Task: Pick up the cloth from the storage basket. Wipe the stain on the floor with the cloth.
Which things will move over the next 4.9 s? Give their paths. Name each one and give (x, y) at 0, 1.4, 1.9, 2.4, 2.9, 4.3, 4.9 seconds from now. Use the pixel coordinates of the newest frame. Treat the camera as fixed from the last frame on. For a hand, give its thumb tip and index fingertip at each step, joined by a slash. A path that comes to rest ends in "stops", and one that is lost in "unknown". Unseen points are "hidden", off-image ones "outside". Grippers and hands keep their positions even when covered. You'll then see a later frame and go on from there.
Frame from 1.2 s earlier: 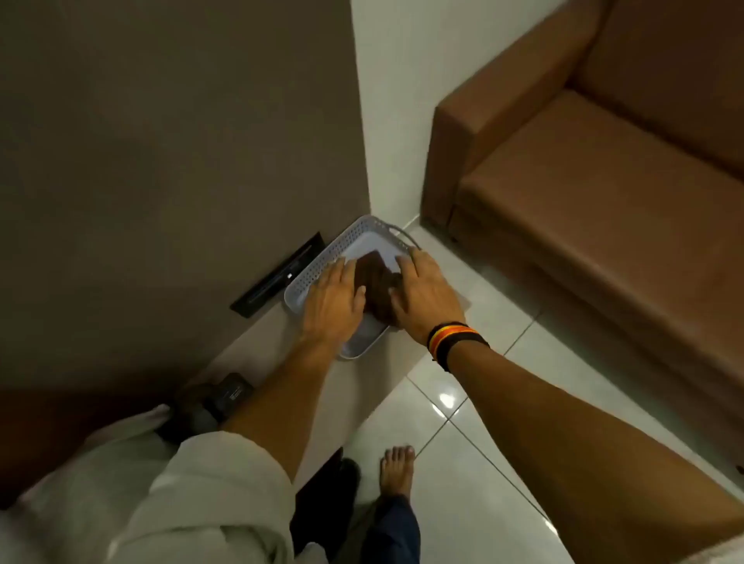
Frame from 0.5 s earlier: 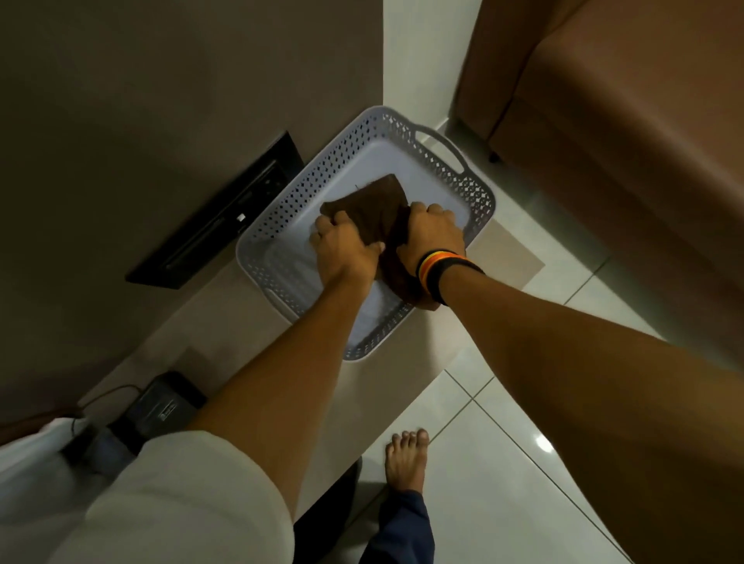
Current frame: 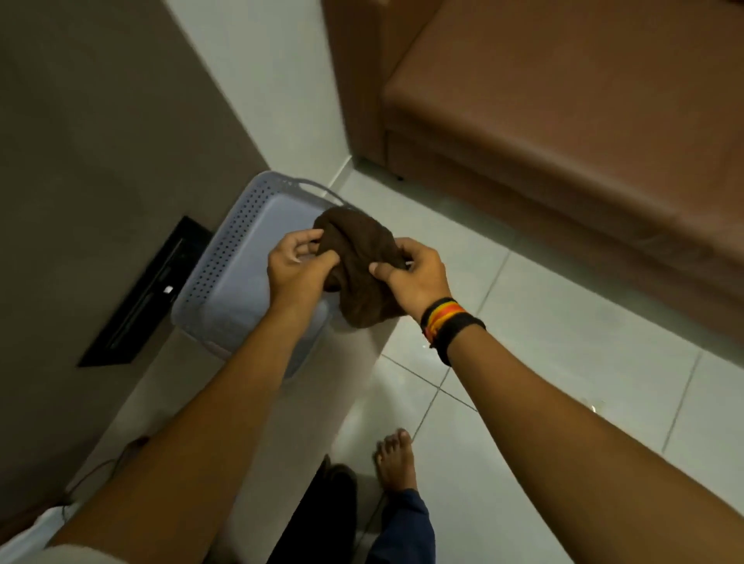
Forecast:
dark brown cloth: (360, 263) (591, 457) (586, 458) (601, 467) (589, 444) (549, 408) (544, 432)
left hand: (333, 256)/(320, 235) (534, 441)/(531, 370) (532, 440)/(530, 370) (534, 439)/(531, 369) (533, 440)/(530, 370) (508, 449)/(515, 381) (544, 425)/(532, 415)
right hand: (375, 267)/(378, 256) (578, 438)/(601, 432) (568, 443)/(585, 427) (585, 446)/(602, 433) (573, 424)/(589, 408) (529, 396)/(546, 381) (543, 446)/(560, 441)

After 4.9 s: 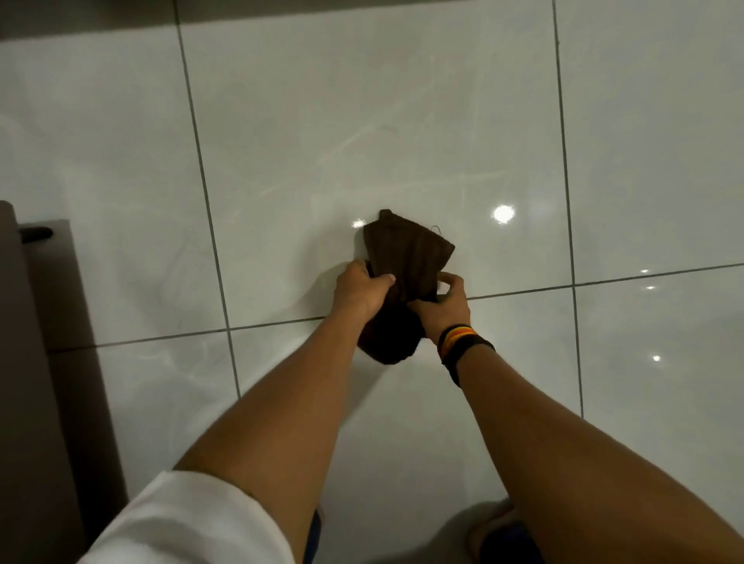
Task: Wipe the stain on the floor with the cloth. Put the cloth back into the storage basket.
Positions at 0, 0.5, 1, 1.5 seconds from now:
dark brown cloth: (403, 283) (158, 384) hidden outside
left hand: (392, 275)/(378, 270) (41, 369)/outside unknown
right hand: (411, 304)/(434, 277) (223, 498)/(236, 335) unknown

